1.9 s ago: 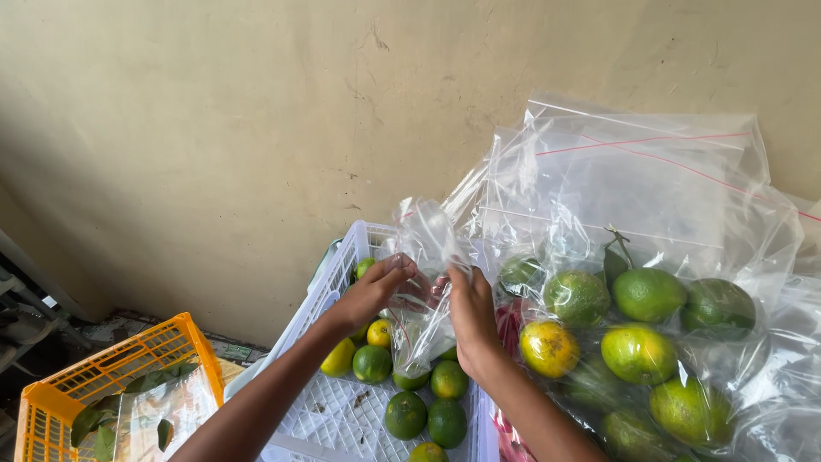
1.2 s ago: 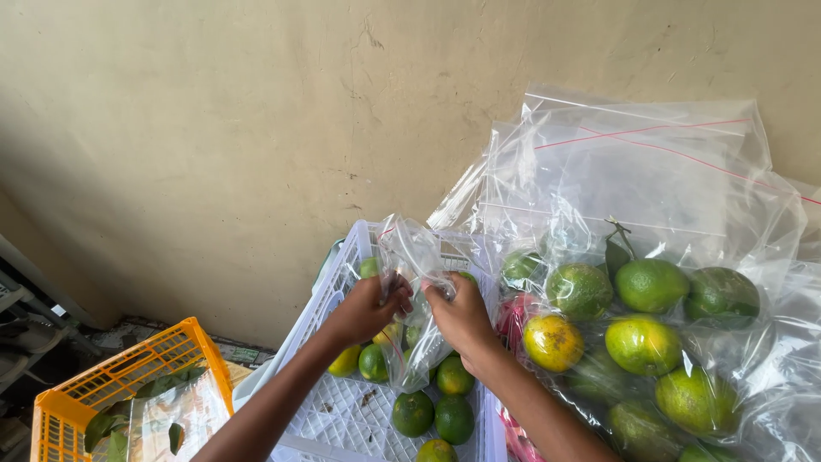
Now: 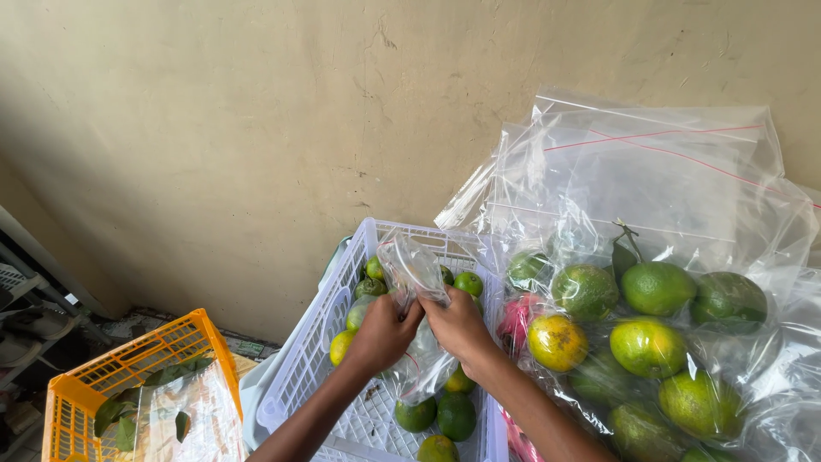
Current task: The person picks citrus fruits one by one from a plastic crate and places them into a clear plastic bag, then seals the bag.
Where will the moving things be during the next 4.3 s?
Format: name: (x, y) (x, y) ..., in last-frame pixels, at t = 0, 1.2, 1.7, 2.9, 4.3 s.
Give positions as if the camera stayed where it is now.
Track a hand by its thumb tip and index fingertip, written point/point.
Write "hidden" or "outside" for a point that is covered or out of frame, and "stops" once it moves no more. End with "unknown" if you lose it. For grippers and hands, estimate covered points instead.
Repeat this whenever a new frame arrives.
left hand: (420, 303)/(406, 336) (420, 295)/(406, 286) (420, 305)/(404, 295) (385, 301)/(379, 270) (419, 299)/(407, 285)
right hand: (417, 291)/(419, 305) (425, 303)/(441, 280) (414, 305)/(424, 298) (433, 308)/(438, 284) (432, 308)/(441, 287)

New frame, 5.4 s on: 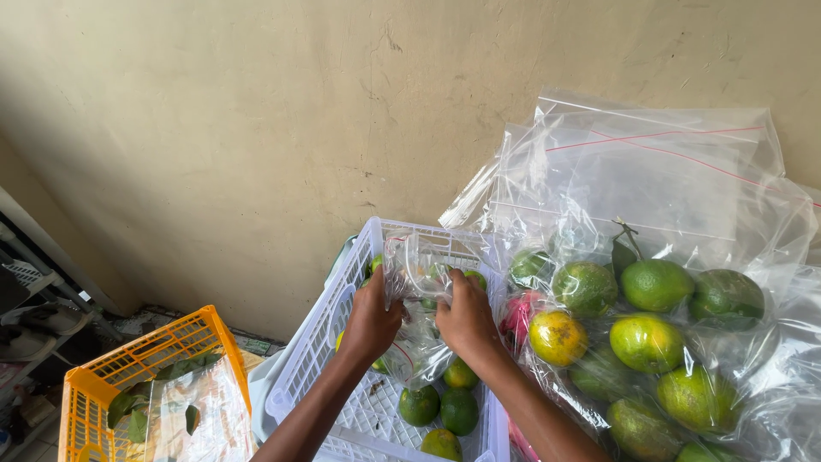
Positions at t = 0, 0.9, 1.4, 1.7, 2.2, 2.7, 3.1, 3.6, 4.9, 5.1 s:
left hand: (407, 301)/(391, 264) (419, 307)/(403, 267) (403, 305)/(386, 264) (401, 305)/(385, 260) (415, 304)/(391, 258) (424, 305)/(407, 273) (411, 308)/(403, 267) (433, 314)/(410, 279) (413, 314)/(399, 270) (404, 317)/(394, 266)

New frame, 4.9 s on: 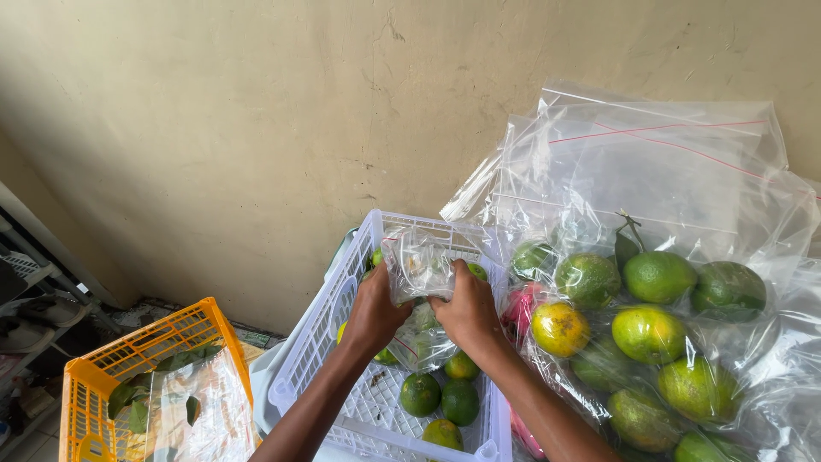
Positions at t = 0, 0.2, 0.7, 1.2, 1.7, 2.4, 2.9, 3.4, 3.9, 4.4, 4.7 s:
small clear zip bag: (421, 295) (420, 296) (420, 300) (422, 298) (423, 302) (421, 308) (425, 308) (418, 322) (421, 328) (417, 327) (422, 332)
left hand: (415, 306)/(402, 262) (406, 309)/(396, 258) (403, 304)/(392, 272) (428, 301)/(410, 261) (418, 326)/(395, 272) (418, 304)/(407, 316) (424, 313)/(401, 307) (398, 331)/(391, 302) (404, 324)/(388, 289) (392, 323)/(385, 291) (402, 334)/(392, 291)
right hand: (427, 300)/(448, 275) (440, 298)/(450, 272) (445, 302)/(450, 271) (433, 292)/(451, 272) (443, 309)/(452, 279) (426, 303)/(443, 288) (441, 312)/(449, 285) (413, 292)/(438, 266) (462, 288)/(461, 276) (443, 285)/(441, 273) (458, 276)/(453, 276)

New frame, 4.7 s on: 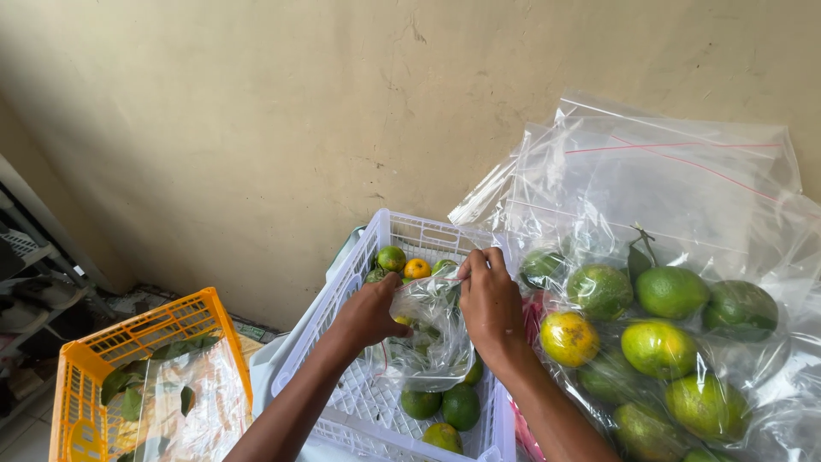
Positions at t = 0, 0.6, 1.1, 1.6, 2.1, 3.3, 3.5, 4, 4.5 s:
small clear zip bag: (428, 332) (408, 322) (421, 317) (424, 309) (431, 310) (428, 323) stops
dark green citrus fruit: (421, 399) (421, 399) (409, 395) (396, 391) (378, 384) (405, 329) (402, 335) stops
left hand: (408, 333)/(400, 289) (382, 327)/(386, 298) (398, 300)/(403, 285) (395, 324)/(405, 294) (386, 331)/(410, 298) (396, 341)/(412, 321) (402, 331)/(414, 313) (402, 338)/(407, 318) (405, 326)/(409, 291)
right hand: (468, 279)/(464, 278) (449, 293)/(444, 265) (385, 406)/(378, 400) (421, 403)/(397, 393) (396, 419)/(365, 370) (420, 355)/(391, 312) (414, 361)/(397, 311) (409, 359)/(396, 320) (404, 395)/(440, 403)

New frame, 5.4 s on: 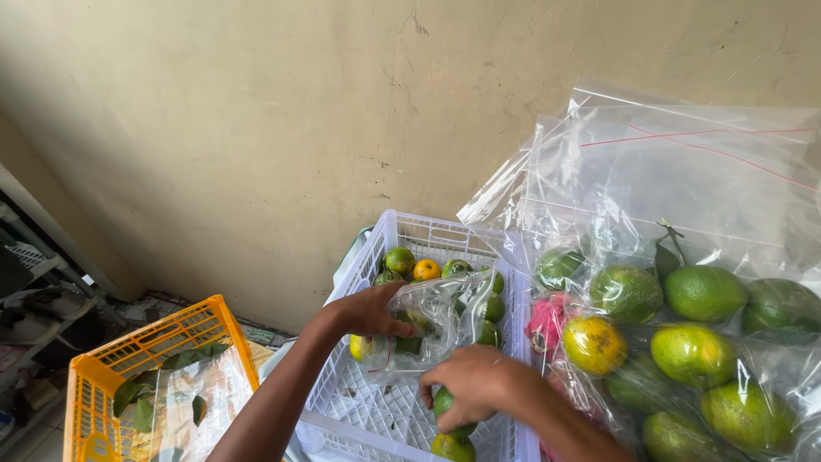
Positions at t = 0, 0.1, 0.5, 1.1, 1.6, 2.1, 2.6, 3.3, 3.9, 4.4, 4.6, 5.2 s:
small clear zip bag: (428, 326) (435, 327) (427, 348) (424, 346) (425, 346) (425, 345) (419, 348) (423, 347) (421, 346) (421, 348) (421, 348) (430, 354)
dark green citrus fruit: (408, 336) (409, 338) (406, 347) (407, 346) (408, 344) (408, 345) (407, 346) (407, 344) (408, 343) (407, 345) (407, 346) (400, 353)
green citrus fruit: (453, 411) (436, 409) (415, 303) (467, 281) (452, 272) (440, 270) (433, 288) (452, 264) (447, 279) (429, 279) (430, 284) (428, 320)
left hand: (414, 334)/(407, 283) (415, 335)/(407, 283) (412, 340)/(419, 302) (414, 332)/(409, 305) (416, 335)/(411, 307) (418, 337)/(411, 307) (417, 335)/(409, 308) (417, 335)/(408, 307) (418, 335)/(410, 307) (419, 332)/(412, 304) (417, 327)/(411, 307) (420, 346)/(423, 340)
right hand: (450, 431)/(447, 408) (438, 420)/(422, 407) (404, 326)/(409, 279) (482, 266)/(434, 268) (471, 257)/(434, 262) (436, 295)/(450, 250) (423, 311)/(454, 290) (451, 270)/(466, 257) (441, 277)/(445, 247) (421, 312)/(436, 254) (430, 306)/(432, 255) (417, 337)/(421, 294)

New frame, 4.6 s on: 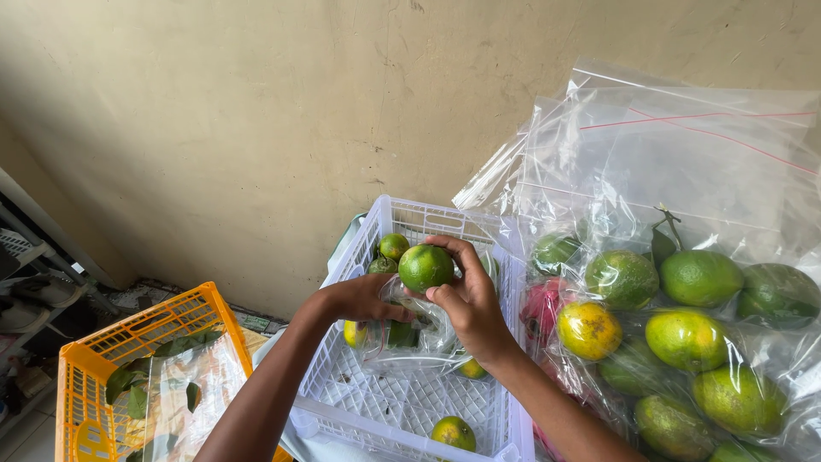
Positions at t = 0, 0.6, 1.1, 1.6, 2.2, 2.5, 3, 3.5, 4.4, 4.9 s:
small clear zip bag: (417, 334) (425, 339) (426, 338) (419, 375) (417, 376) (420, 375) (420, 374) (417, 376) (418, 370) (419, 365)
dark green citrus fruit: (403, 331) (395, 338) (393, 350) (381, 379) (379, 381) (375, 388) stops
green citrus fruit: (426, 268) (424, 305) (428, 340) (411, 389) stops
left hand: (412, 313)/(407, 293) (416, 331)/(418, 326) (406, 347)/(406, 344) (388, 376)/(395, 375) (385, 381)/(396, 368) (401, 369)/(390, 368) (407, 326)/(406, 311) (386, 303)/(393, 306) (394, 302)/(402, 308) (394, 304)/(403, 307)
right hand: (426, 291)/(429, 239) (412, 322)/(417, 279) (434, 370)/(423, 323) (426, 418)/(411, 369) (439, 405)/(408, 361) (434, 410)/(413, 362) (402, 363)/(424, 340) (408, 313)/(410, 299) (446, 428)/(441, 445) (449, 440)/(421, 404)

